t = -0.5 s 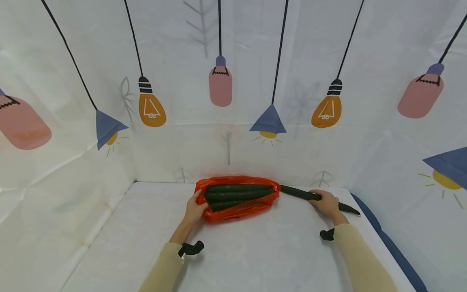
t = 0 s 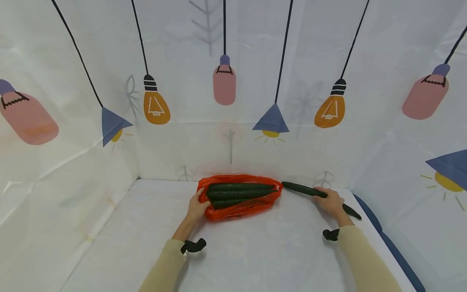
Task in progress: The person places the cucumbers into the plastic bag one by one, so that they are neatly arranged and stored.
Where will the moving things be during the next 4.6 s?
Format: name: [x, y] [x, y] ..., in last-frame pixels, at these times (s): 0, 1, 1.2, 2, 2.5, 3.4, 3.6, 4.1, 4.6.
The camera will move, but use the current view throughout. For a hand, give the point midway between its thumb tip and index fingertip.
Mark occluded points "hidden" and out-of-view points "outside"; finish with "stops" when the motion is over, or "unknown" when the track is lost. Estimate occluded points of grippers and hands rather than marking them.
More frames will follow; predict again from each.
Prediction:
long dark green cucumber: [323, 195] [310, 175] [304, 174] [270, 171] [254, 173] [240, 182] [239, 182] [241, 185] [241, 186]
right hand: [317, 193] [307, 175] [300, 174] [266, 173] [250, 175] [235, 182] [235, 182] [237, 185] [238, 187]

